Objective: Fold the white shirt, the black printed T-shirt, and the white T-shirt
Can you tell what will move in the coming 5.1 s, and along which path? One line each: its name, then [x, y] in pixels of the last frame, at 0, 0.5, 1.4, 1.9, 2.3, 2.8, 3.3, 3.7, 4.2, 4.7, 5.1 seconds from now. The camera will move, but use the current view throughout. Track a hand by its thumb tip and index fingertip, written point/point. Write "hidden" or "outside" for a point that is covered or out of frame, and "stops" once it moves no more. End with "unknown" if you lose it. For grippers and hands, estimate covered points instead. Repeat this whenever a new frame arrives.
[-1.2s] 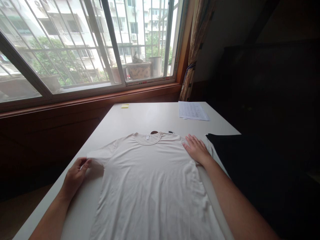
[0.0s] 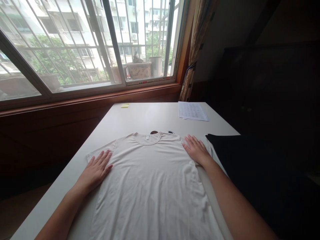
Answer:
white T-shirt: [151, 183] [152, 184] [150, 182] [150, 178] [150, 175] [150, 171] [151, 169] [151, 169] [149, 168] [152, 171] [150, 174]
left hand: [111, 166]/[112, 153] [114, 153]/[115, 145] [137, 143]/[135, 135] [138, 139]/[136, 132] [138, 136]/[137, 129] [139, 133]/[137, 126] [139, 131]/[137, 124] [139, 131]/[137, 124] [137, 131]/[137, 124] [147, 157]/[148, 145] [134, 157]/[136, 147]
right hand: [184, 145]/[185, 138] [184, 144]/[186, 138] [158, 145]/[161, 135] [158, 139]/[161, 131] [159, 136]/[161, 128] [158, 133]/[161, 125] [158, 131]/[161, 124] unknown

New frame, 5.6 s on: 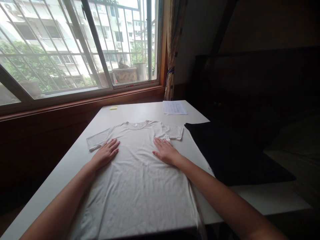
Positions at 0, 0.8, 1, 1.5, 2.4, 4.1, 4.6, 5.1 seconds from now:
white T-shirt: [138, 165] [136, 157] [134, 154] [134, 154] [135, 156] stops
left hand: [118, 150]/[120, 142] [112, 142]/[114, 135] [112, 140]/[114, 134] [111, 159]/[114, 148] [85, 220]/[88, 216] unknown
right hand: [153, 151]/[154, 141] [148, 140]/[149, 132] [148, 138]/[149, 130] [154, 150]/[154, 141] [196, 216]/[190, 199] [203, 208]/[195, 210] [207, 214]/[195, 217] [191, 193]/[180, 190]

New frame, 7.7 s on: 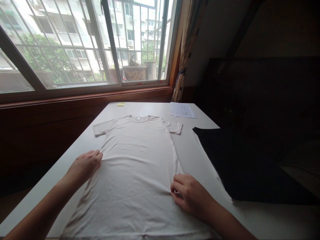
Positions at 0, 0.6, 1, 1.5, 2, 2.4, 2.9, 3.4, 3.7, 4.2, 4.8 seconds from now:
white T-shirt: [139, 158] [139, 158] [140, 158] [139, 158] [139, 158] [138, 159] [138, 160] [138, 161] [138, 161] [138, 161] [146, 164]
left hand: [99, 160]/[99, 163] [99, 158]/[101, 159] [132, 142]/[131, 135] [121, 137]/[116, 132] [119, 140]/[115, 134] stops
right hand: [176, 191]/[174, 194] [173, 186]/[172, 190] [161, 143]/[164, 135] [157, 137]/[164, 131] [158, 138]/[164, 132] [159, 141]/[162, 134] [158, 145]/[160, 137] [158, 145]/[160, 136] [160, 145]/[160, 137] [146, 202]/[147, 192] [182, 187]/[182, 190]

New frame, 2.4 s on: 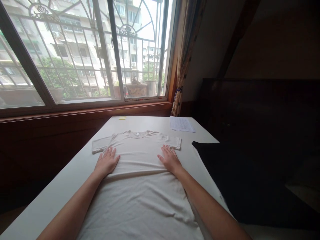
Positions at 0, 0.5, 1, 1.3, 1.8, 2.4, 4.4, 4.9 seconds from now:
white T-shirt: [138, 175] [138, 176] [138, 177] [137, 176] [138, 176] [146, 180] [136, 179] [136, 178]
right hand: [159, 155]/[161, 148] [158, 159]/[160, 151] [158, 159]/[160, 150] [160, 159]/[160, 151] [145, 224]/[146, 212] [184, 207]/[183, 210] [183, 150]/[185, 140] [187, 179]/[189, 165]

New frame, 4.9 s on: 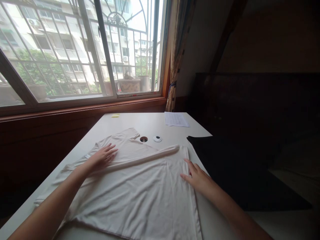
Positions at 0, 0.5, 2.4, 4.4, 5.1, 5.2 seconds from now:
white T-shirt: [132, 177] [134, 177] [143, 172] [142, 167] [140, 174] [140, 174]
left hand: [115, 156]/[118, 151] [117, 147]/[117, 141] [113, 135]/[111, 134] [124, 122]/[122, 121] [110, 137]/[111, 135] [110, 137]/[112, 134]
right hand: [184, 173]/[184, 160] [183, 184]/[180, 172] [163, 169]/[160, 159] [167, 175]/[163, 162] [147, 145]/[144, 144] [144, 144]/[142, 143]

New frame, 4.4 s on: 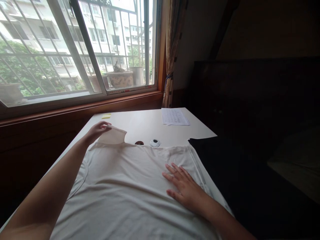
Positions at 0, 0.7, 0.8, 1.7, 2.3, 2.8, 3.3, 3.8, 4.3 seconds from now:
white T-shirt: [138, 185] [136, 187] [137, 186] [137, 184] [136, 185] [135, 186] [134, 186] [133, 191] [134, 194]
left hand: [112, 129]/[111, 127] [98, 146]/[99, 143] [98, 146]/[100, 142] [96, 142]/[98, 142] [95, 140]/[99, 136] [109, 150]/[109, 142] [102, 151]/[103, 142] [79, 183]/[85, 171] [64, 213]/[72, 194]
right hand: [168, 192]/[162, 175] [142, 155]/[139, 154] [139, 153]/[136, 152] [124, 143]/[124, 143] [122, 153]/[118, 150] [132, 156]/[130, 147] [178, 150]/[181, 146] [188, 188]/[186, 166] unknown

